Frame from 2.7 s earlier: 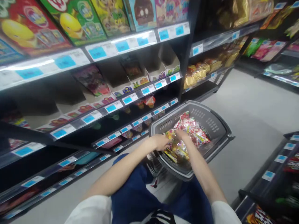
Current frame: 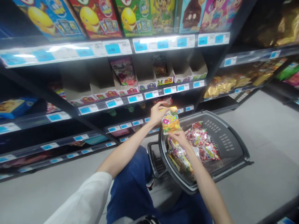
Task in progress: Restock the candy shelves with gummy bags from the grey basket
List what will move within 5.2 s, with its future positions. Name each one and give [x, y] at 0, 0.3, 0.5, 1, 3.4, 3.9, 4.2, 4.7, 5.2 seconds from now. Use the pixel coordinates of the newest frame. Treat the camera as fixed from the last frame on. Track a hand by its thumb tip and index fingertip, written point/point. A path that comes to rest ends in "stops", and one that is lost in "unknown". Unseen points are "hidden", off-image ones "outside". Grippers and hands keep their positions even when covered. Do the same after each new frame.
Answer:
yellow gummy bag: [171, 121] [169, 120] [170, 120] [172, 120] hidden [161, 73] [161, 71] [165, 74] [166, 76]
left hand: [170, 109]/[167, 104] [168, 109]/[166, 104] [168, 109]/[166, 104] [167, 114]/[168, 113] unknown
right hand: [169, 133]/[169, 140] [168, 133]/[169, 139] [168, 133]/[169, 139] [172, 130]/[173, 131] [176, 140]/[173, 140] [176, 140]/[173, 139] [176, 140]/[173, 140] [176, 143]/[174, 140] [176, 146]/[175, 140]

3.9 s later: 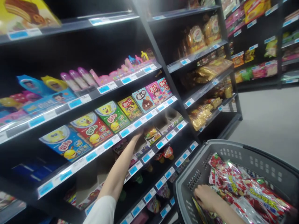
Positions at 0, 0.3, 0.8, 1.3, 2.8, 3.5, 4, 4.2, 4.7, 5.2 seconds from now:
grey shopping basket: [236, 187] [236, 187] [236, 187] [236, 187] [248, 191] [230, 191] [246, 189] [230, 199] outside outside
left hand: [147, 122]/[145, 121] [149, 123]/[147, 121] [155, 138]/[157, 139] [155, 141]/[157, 134] outside outside outside outside outside outside
right hand: [201, 198]/[198, 199] [201, 198]/[198, 200] [205, 205]/[199, 200] [208, 210]/[202, 199] [227, 174]/[235, 168] [234, 185]/[240, 179] [240, 191]/[244, 193] unknown

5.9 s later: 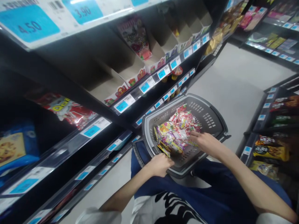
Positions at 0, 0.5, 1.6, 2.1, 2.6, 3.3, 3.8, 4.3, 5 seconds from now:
red gummy bag: [191, 129] [197, 128] [206, 123] [206, 128] [205, 124] [201, 121] [204, 122] stops
left hand: [167, 172]/[170, 168] [192, 136]/[192, 124] [196, 131]/[187, 129] [200, 138]/[193, 136] unknown
right hand: [199, 140]/[193, 142] [204, 127]/[199, 127] [213, 119]/[212, 118] [215, 118]/[215, 116] [212, 114]/[211, 113] [212, 116]/[213, 116] [214, 118]/[216, 118] [215, 119]/[217, 119] [218, 116]/[217, 114]

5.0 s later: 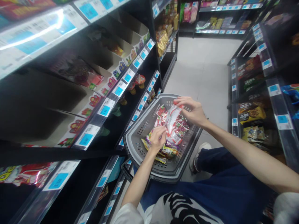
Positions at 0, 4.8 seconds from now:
red gummy bag: [173, 118] [6, 178]
left hand: [165, 132]/[165, 129] [145, 146]/[149, 140]
right hand: [179, 108]/[177, 107] [184, 173]/[173, 167]

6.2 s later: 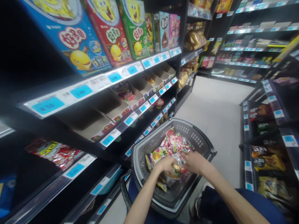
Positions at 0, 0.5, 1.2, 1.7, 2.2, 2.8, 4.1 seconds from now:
yellow gummy bag: [178, 166] [169, 149] [178, 135] [175, 135] [175, 135] [175, 135] [166, 142]
left hand: [174, 167]/[176, 165] [161, 147]/[163, 140] [170, 147]/[168, 137] [170, 146]/[165, 136] [172, 148]/[166, 137] [172, 147]/[166, 138] [155, 140]/[168, 139]
right hand: [183, 166]/[181, 157] [172, 159]/[175, 137] [174, 147]/[176, 142] [173, 147]/[175, 143] [172, 149]/[175, 144] [173, 149]/[173, 144] [171, 156]/[169, 156]

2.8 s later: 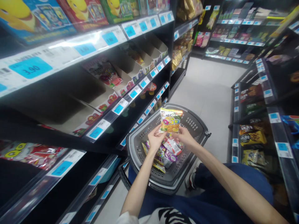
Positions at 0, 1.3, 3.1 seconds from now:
yellow gummy bag: [171, 121] [162, 128] hidden
left hand: [168, 133]/[162, 124] [150, 128]/[164, 125] [175, 141]/[179, 135]
right hand: [169, 135]/[169, 130] [167, 141]/[165, 142] unknown

